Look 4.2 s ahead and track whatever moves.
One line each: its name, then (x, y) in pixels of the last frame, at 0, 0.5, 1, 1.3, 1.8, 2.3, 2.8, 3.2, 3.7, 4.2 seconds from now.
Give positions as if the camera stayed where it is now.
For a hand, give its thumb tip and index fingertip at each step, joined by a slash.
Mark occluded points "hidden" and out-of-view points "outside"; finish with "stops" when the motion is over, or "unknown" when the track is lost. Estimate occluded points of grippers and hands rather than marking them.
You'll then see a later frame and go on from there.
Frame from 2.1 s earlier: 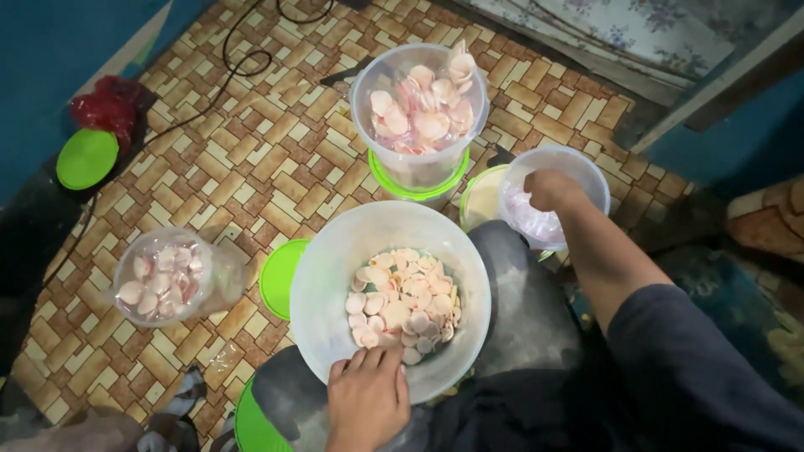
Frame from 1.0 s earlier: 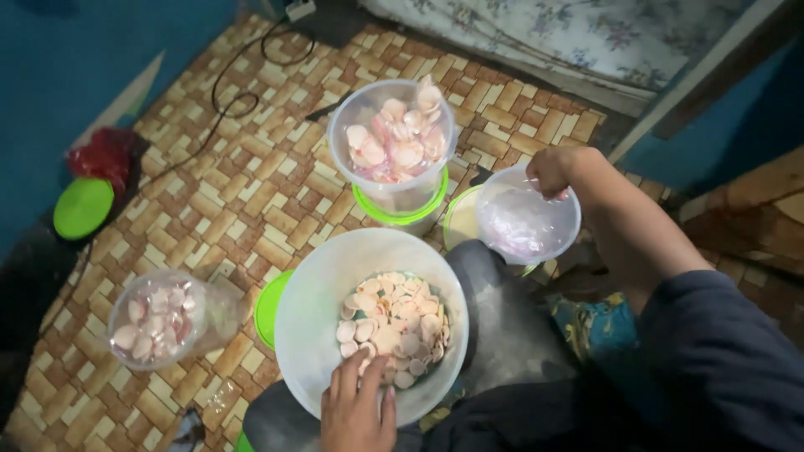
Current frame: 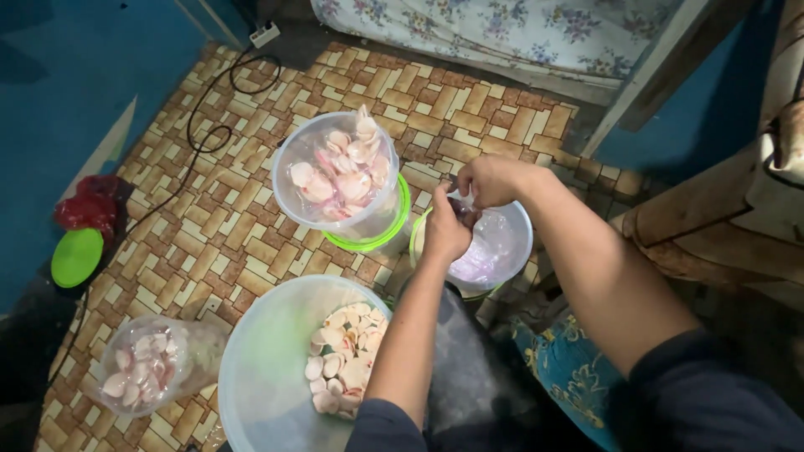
small clear zip bag: (467, 208) (465, 211) (465, 209) (470, 205) (450, 151) (412, 203) outside outside outside outside
left hand: (477, 215)/(453, 189) (477, 215)/(452, 192) (473, 207)/(470, 204) (474, 220)/(476, 217) (488, 231)/(474, 224) (419, 285)/(419, 273) outside/(287, 447) outside outside outside
right hand: (474, 208)/(463, 196) (470, 209)/(460, 201) (468, 198)/(465, 199) (469, 191)/(468, 192) (473, 129)/(475, 121) (433, 196)/(409, 171) outside/(274, 451) outside outside/(277, 445) outside

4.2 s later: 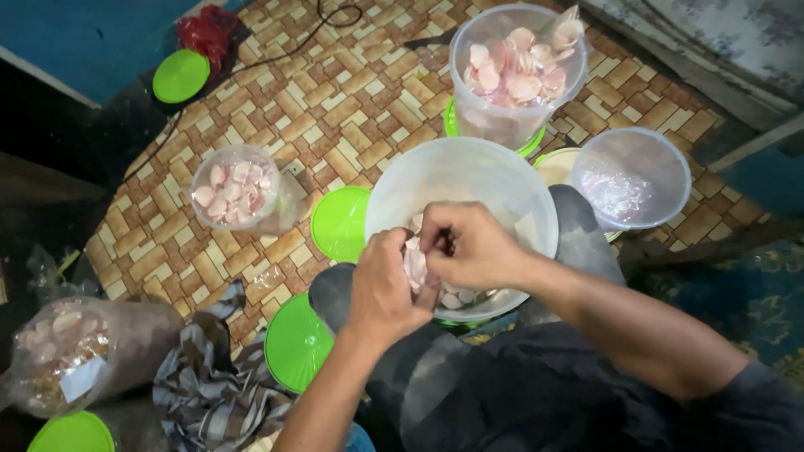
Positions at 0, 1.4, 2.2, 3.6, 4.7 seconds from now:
small clear zip bag: (416, 261) (366, 246) (400, 268) (391, 278) (336, 221)
stack of pale pink crackers: hidden (413, 225) (409, 261) hidden (322, 234)
left hand: (435, 275)/(406, 231) (371, 267)/(340, 229) (402, 284)/(378, 255) (402, 280)/(380, 254) (352, 233)/(300, 202)
right hand: (431, 256)/(424, 252) (426, 230)/(425, 218) (418, 264)/(415, 238) (392, 276)/(388, 271) (398, 220)/(404, 221)

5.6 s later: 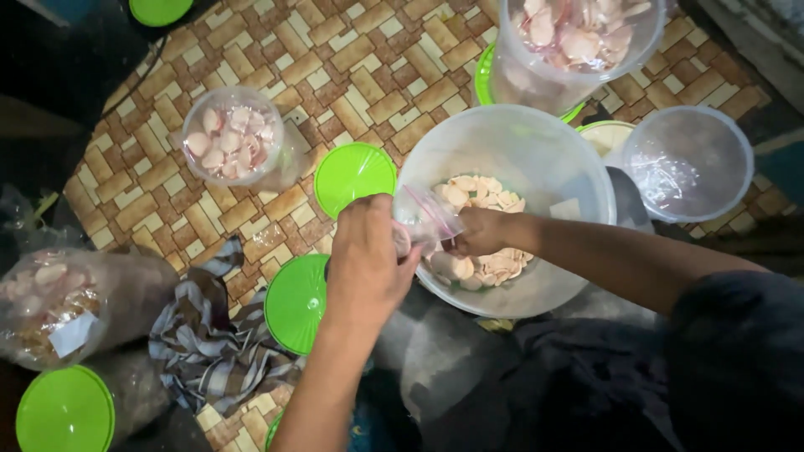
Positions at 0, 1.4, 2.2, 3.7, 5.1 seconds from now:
small clear zip bag: (423, 222) (429, 210) (426, 220) (436, 237) (455, 246)
stack of pink-edged tan crackers: hidden (476, 241) (454, 270) (473, 279) hidden
left hand: (414, 249)/(388, 197) (437, 271)/(415, 219) (451, 273)/(424, 225) (463, 272)/(448, 236) (447, 270)/(463, 262)
right hand: (452, 258)/(465, 250) (498, 221)/(496, 201) (455, 258)/(456, 240) (501, 259)/(492, 259) (501, 254)/(523, 251)

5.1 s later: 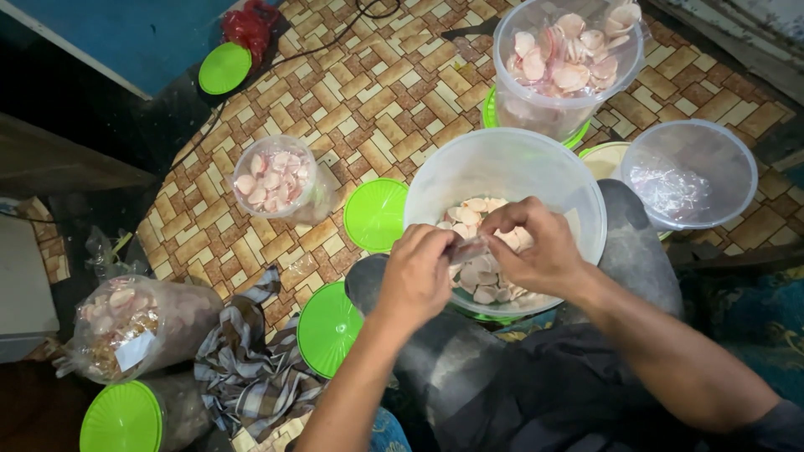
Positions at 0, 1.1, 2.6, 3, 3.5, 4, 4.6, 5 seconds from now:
small clear zip bag: (466, 254) (464, 264) (559, 62) stops
small clear zip bag: hidden hidden hidden (741, 152) (733, 151) (659, 127) (559, 200) (471, 237)
left hand: (443, 252)/(455, 244) (452, 252)/(452, 241) (461, 285)/(466, 259) (506, 261)/(506, 230) (712, 148)/(703, 121) (655, 112)/(651, 113) (567, 191)/(561, 188) (475, 249)/(465, 239)
right hand: (487, 236)/(503, 230) (469, 254)/(471, 257) (653, 181)/(653, 189) (764, 129)/(741, 135) (756, 135)/(740, 125) (735, 139)/(718, 129) (560, 172)/(551, 180) (473, 227)/(477, 230)

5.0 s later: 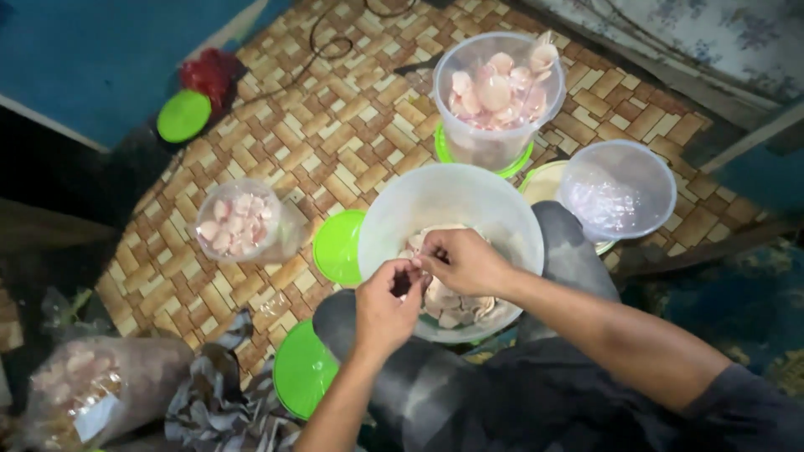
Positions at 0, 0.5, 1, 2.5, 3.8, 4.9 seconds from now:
small clear zip bag: (418, 267) (392, 270) (368, 272) (366, 279) (389, 287) (389, 299)
stack of pale pink crackers: hidden hidden hidden hidden (393, 278) (382, 300)
left hand: (423, 279)/(413, 270) (387, 279)/(382, 257) (385, 282)/(356, 238) (368, 285)/(350, 263) (389, 296)/(369, 275) (392, 298)/(370, 282)
right hand: (420, 258)/(424, 260) (398, 272)/(407, 269) (379, 265)/(380, 267) (445, 263)/(445, 255) (404, 270)/(410, 256) (394, 289)/(397, 280)

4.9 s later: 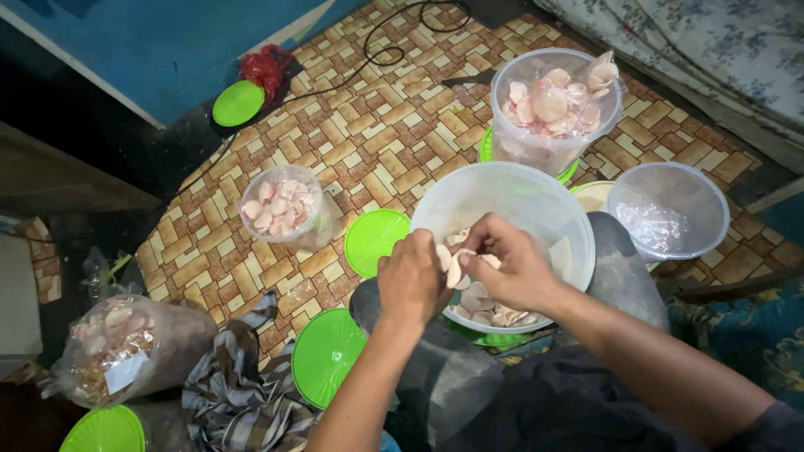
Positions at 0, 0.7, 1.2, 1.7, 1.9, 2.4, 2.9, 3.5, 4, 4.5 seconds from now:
small clear zip bag: (450, 267) (446, 263) (451, 260) (445, 266) (446, 265) (450, 258) (453, 247) (408, 235) (411, 238) (426, 252)
stack of pale pink crackers: (448, 264) (450, 287) (456, 248) (452, 253) (451, 255) (447, 259) (450, 248) (403, 239) (405, 239) (416, 257)
left hand: (449, 271)/(429, 253) (450, 260)/(429, 253) (442, 255)/(430, 252) (426, 244)/(421, 246) (433, 249)/(427, 250) (461, 280)/(438, 220) (449, 256)/(446, 231) (396, 221)/(399, 218) (400, 226)/(403, 225) (417, 235)/(421, 234)
right hand: (461, 255)/(465, 246) (454, 269)/(458, 261) (464, 245)/(477, 236) (447, 269)/(440, 253) (444, 284)/(437, 262) (460, 270)/(453, 252) (480, 247)/(471, 237) (483, 279)/(472, 275) (487, 280)/(475, 280) (513, 267)/(499, 259)

